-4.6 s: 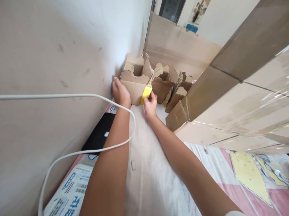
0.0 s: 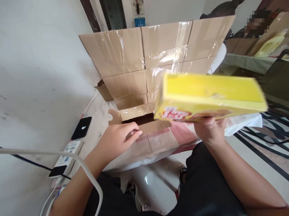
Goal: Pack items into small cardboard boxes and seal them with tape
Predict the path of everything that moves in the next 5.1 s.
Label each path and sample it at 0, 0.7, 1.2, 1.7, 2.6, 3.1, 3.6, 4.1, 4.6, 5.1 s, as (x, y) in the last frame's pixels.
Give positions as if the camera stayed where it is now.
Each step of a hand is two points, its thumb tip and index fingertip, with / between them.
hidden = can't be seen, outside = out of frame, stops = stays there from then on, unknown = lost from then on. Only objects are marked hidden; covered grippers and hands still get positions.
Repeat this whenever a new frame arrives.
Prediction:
small brown cardboard box: (140, 122) (150, 130) (158, 129) (155, 132) (157, 134) (157, 129) stops
yellow snack box: (209, 98) (163, 99) (178, 93) (153, 113) (157, 124) (157, 121) stops
left hand: (137, 131)/(136, 134) (145, 137)/(141, 134) (151, 141)/(147, 141) (152, 140)/(150, 135) (133, 125)/(138, 121) (137, 127)/(140, 118) (132, 125)/(137, 117) stops
right hand: (205, 120)/(196, 97) (172, 118)/(179, 95) (185, 118)/(194, 94) (159, 121)/(157, 101) (159, 125)/(150, 122) (160, 124)/(152, 117) (159, 124)/(150, 121) (159, 123)/(150, 119) stops

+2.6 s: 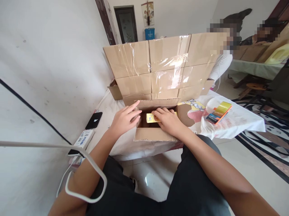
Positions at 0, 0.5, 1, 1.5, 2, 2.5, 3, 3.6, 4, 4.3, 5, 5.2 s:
small brown cardboard box: (157, 125) (157, 123) (156, 123) (154, 122) (151, 123) (152, 123) (151, 114) (156, 112) (160, 121) (160, 122) (163, 123) (163, 123)
yellow snack box: (158, 118) (158, 116) (157, 117) (155, 116) (156, 116) (156, 116) (156, 111) (156, 111) hidden hidden hidden hidden
left hand: (138, 116)/(141, 113) (140, 120)/(143, 112) (137, 117)/(142, 111) (135, 116)/(140, 111) (135, 115)/(140, 111) (135, 116)/(140, 111) (133, 112)/(133, 104) (142, 118)/(142, 106) (142, 116)/(141, 111) (142, 114)/(135, 102) (145, 115)/(147, 111) (151, 118)/(152, 108)
right hand: (159, 118)/(152, 116) (161, 118)/(154, 112) (159, 118)/(152, 116) (159, 117)/(152, 113) (159, 118)/(152, 113) (159, 118)/(151, 114) (165, 106)/(166, 96) (174, 102)/(169, 97) (173, 114)/(175, 100) (173, 115)/(176, 102) (199, 102)/(202, 97) (229, 103)/(239, 102)

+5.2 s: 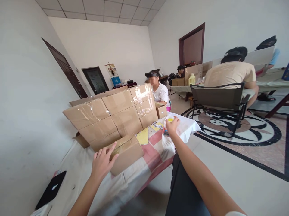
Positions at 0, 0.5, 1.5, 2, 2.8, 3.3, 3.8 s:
orange and blue tape dispenser with tape roll: (169, 125) (171, 127) (162, 146) (163, 141) (169, 137) (168, 136) (167, 138)
left hand: (116, 154)/(116, 144) (122, 154)/(120, 147) (159, 137)/(157, 126) (161, 141)/(162, 144) (165, 148)/(162, 156) (166, 152)/(162, 158) (166, 153)/(166, 160)
right hand: (167, 120)/(172, 117) (169, 126)/(171, 128) (164, 131)/(160, 140) (169, 128)/(166, 138) (174, 125)/(172, 135) (172, 126)/(172, 136) (173, 127)/(170, 136)

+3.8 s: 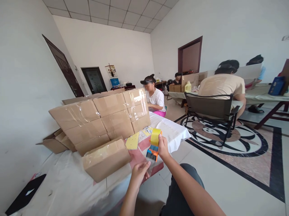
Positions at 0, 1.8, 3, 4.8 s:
orange and blue tape dispenser with tape roll: (154, 145) (155, 145) (156, 142) (152, 150)
left hand: (151, 160)/(151, 167) (150, 163)/(149, 171) (147, 166)/(149, 176) (148, 165)/(146, 154)
right hand: (160, 134)/(156, 143) (163, 131)/(156, 136) (162, 133)/(159, 138) (156, 136)/(152, 142)

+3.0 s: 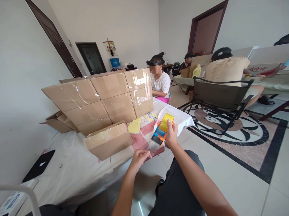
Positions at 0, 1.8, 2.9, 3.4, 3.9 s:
orange and blue tape dispenser with tape roll: (162, 130) (156, 137) stops
left hand: (150, 151)/(151, 159) (151, 150)/(149, 139) (150, 151)/(149, 142) stops
right hand: (168, 120)/(164, 125) (161, 122)/(157, 129) stops

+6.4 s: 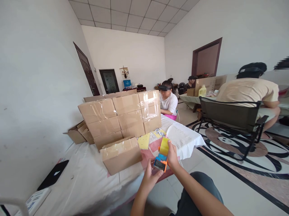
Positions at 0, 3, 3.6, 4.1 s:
left hand: (162, 170)/(158, 160) (159, 163)/(155, 156) stops

